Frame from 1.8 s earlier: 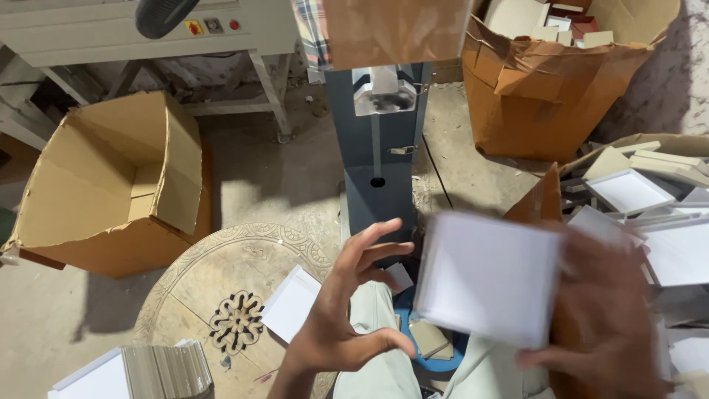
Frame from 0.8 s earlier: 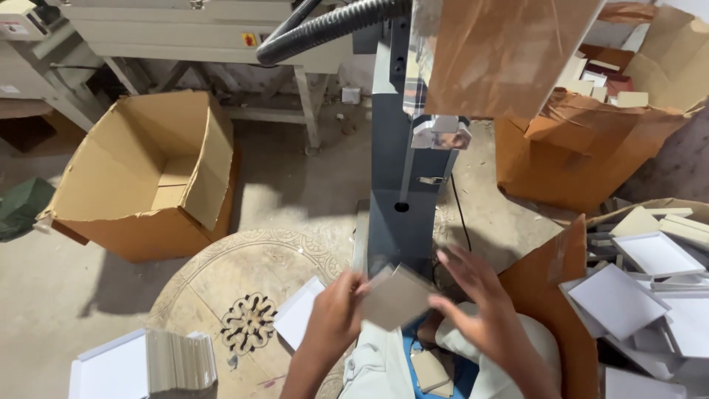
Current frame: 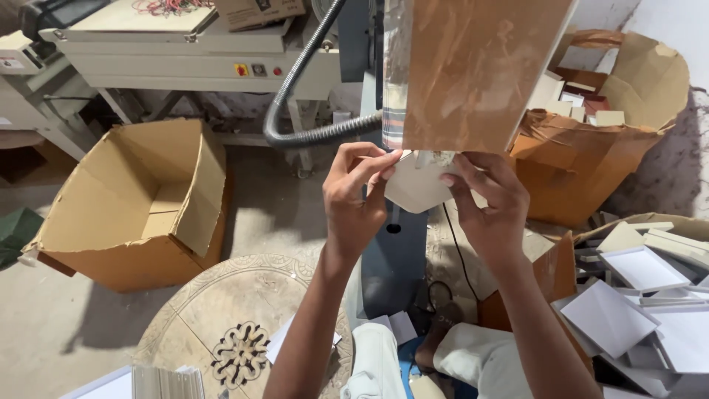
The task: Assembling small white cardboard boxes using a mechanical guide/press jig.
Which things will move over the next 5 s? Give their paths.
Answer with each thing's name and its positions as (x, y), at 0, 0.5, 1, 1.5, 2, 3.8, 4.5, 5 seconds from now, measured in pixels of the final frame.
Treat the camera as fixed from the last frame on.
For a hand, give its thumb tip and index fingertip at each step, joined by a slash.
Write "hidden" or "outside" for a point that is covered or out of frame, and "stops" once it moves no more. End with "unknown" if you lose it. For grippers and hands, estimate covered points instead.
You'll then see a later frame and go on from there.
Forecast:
small white cardboard box tray: (419, 180) (415, 177) (436, 183) (415, 181) (421, 178) hidden hidden hidden
small white cardboard box tray: (284, 338) (284, 338) (284, 338) (284, 338) (284, 338) (308, 339) (382, 324) (428, 176)
left hand: (385, 170)/(396, 150) (374, 172)/(382, 152) (402, 185)/(417, 175) (376, 173)/(382, 156) (379, 168)/(386, 152) (341, 375)/(324, 350) (345, 332)/(343, 322) (395, 162)/(403, 146)

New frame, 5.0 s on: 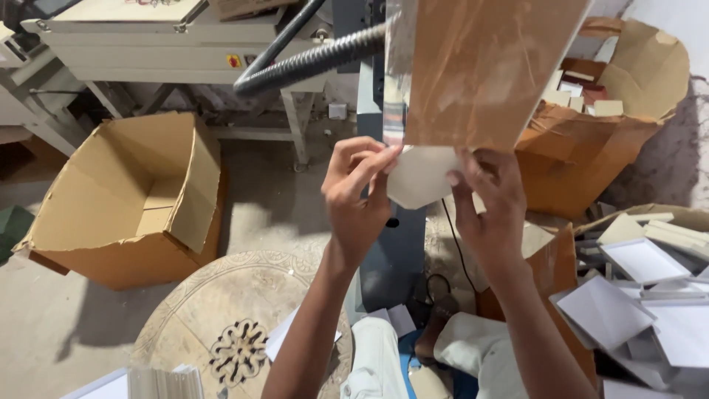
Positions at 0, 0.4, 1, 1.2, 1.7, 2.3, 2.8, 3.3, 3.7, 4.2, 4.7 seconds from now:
small white cardboard box tray: (421, 175) (419, 169) (417, 176) (423, 171) (410, 170) (418, 164) (444, 234) (478, 334) (479, 343) (477, 340) outside
left hand: (387, 160)/(396, 143) (391, 169)/(409, 156) (377, 168)/(386, 150) (394, 174)/(413, 159) (370, 166)/(373, 152) (373, 163)/(380, 145) (407, 280)/(383, 181) outside/(414, 272) outside/(417, 281) outside/(428, 278) (352, 345)/(338, 314)
right hand: (454, 173)/(459, 144) (452, 177)/(459, 148) (453, 173)/(454, 151) (451, 177)/(456, 151) (443, 169)/(450, 145) (445, 173)/(454, 140) (471, 265)/(475, 256) outside/(552, 285) outside/(554, 284) outside/(552, 285) outside

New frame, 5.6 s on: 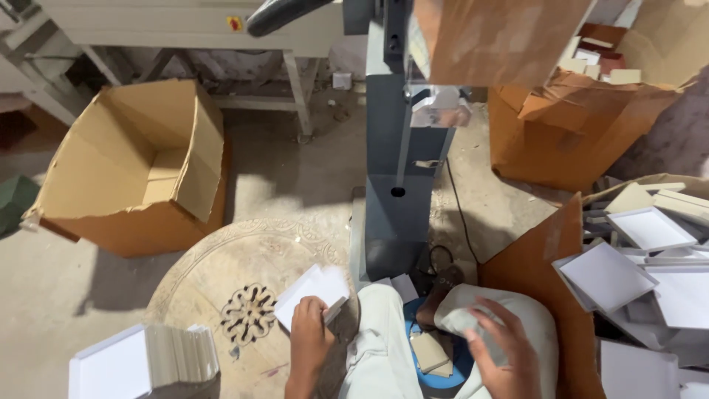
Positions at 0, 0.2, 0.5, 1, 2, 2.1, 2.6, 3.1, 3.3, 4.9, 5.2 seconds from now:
small white cardboard box tray: (311, 298) (423, 280) (459, 158) (455, 127) (448, 125) (477, 132) (440, 130) (446, 135) (442, 130) hidden hidden
small white cardboard box tray: hidden (296, 300) (296, 300) (296, 300) (296, 300) (296, 300) (296, 300) (296, 300) (296, 300) (296, 300) (312, 292)
left hand: (323, 318)/(325, 307) (380, 271)/(379, 260) (417, 148)/(415, 126) (414, 115)/(427, 93) (408, 120)/(432, 98) (418, 127)/(448, 105) (397, 121)/(409, 95) (398, 122)/(408, 99) (396, 123)/(407, 102) (366, 297)/(355, 276) (324, 313)/(322, 310)
right hand: (469, 329)/(474, 302) (443, 292)/(452, 245) (475, 169)/(485, 131) (473, 132)/(483, 104) (478, 128)/(484, 102) (476, 132)/(482, 104) (469, 123)/(476, 103) (468, 130)/(475, 102) (468, 125)/(477, 99) (681, 390)/outside (590, 361)/(649, 343)

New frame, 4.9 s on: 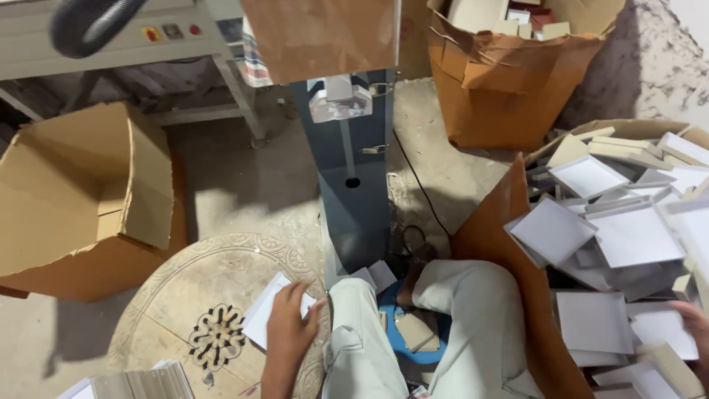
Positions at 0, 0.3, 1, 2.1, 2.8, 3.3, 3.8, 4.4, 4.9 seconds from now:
small white cardboard box tray: (275, 310) (279, 308) (370, 154) (369, 131) (386, 137) (354, 138) (362, 123) (368, 146) (357, 143)
left hand: (323, 305)/(308, 285) (292, 326)/(290, 323) (306, 152)/(290, 133) (300, 134)/(303, 117) (306, 132)/(309, 116) (288, 137)/(285, 117) (297, 126)/(296, 110) (293, 151)/(292, 132) (290, 137)/(288, 117)
right hand: (622, 337)/(665, 283) (545, 324)/(595, 296) (376, 163)/(377, 126) (373, 131)/(380, 89) (369, 137)/(375, 110) (373, 125)/(374, 103) (375, 121)/(390, 84) (374, 132)/(379, 103) (376, 126)/(380, 111)

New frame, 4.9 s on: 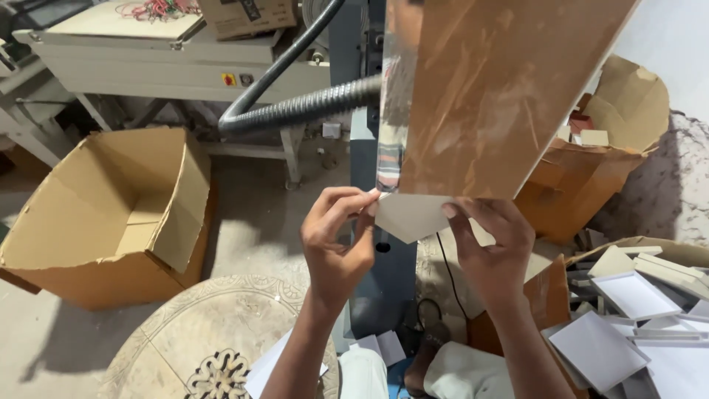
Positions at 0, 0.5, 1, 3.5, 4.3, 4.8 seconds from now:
small white cardboard box tray: (411, 211) (425, 235) (475, 385) hidden hidden hidden
left hand: (370, 208)/(376, 192) (398, 269)/(370, 200) outside/(386, 325) (418, 170)/(420, 162) (429, 192)/(424, 194) (410, 386)/(401, 382)
right hand: (451, 209)/(458, 196) (467, 262)/(471, 242) outside/(552, 342) outside outside outside

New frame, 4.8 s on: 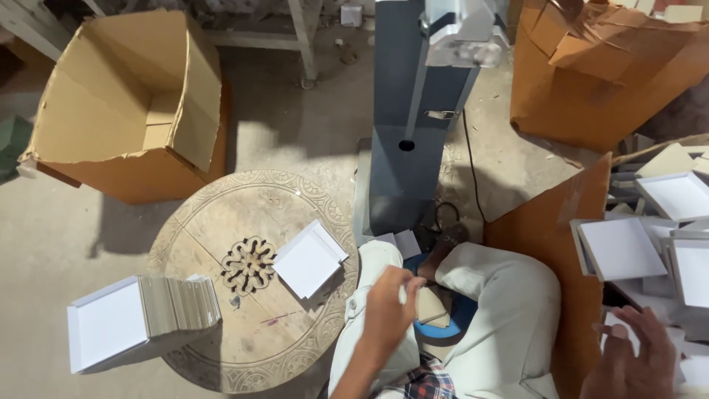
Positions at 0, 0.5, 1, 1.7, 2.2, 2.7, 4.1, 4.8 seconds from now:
small white cardboard box tray: (309, 259) (304, 260) (347, 277) (453, 44) (453, 46) (445, 46) (470, 37) (496, 86)
left hand: (421, 281)/(412, 278) (323, 279)/(325, 274) (335, 280)/(338, 263) (401, 52)/(414, 30) (397, 69)/(416, 38) (392, 64)/(403, 44) (420, 64)/(433, 40) (428, 141)/(390, 32)
right hand: (625, 327)/(643, 319) (586, 306)/(594, 295) (475, 287)/(487, 260) (494, 82)/(500, 50) (494, 86)/(511, 54) (492, 84)/(500, 59) (502, 70)/(550, 6) (501, 147)/(509, 126)

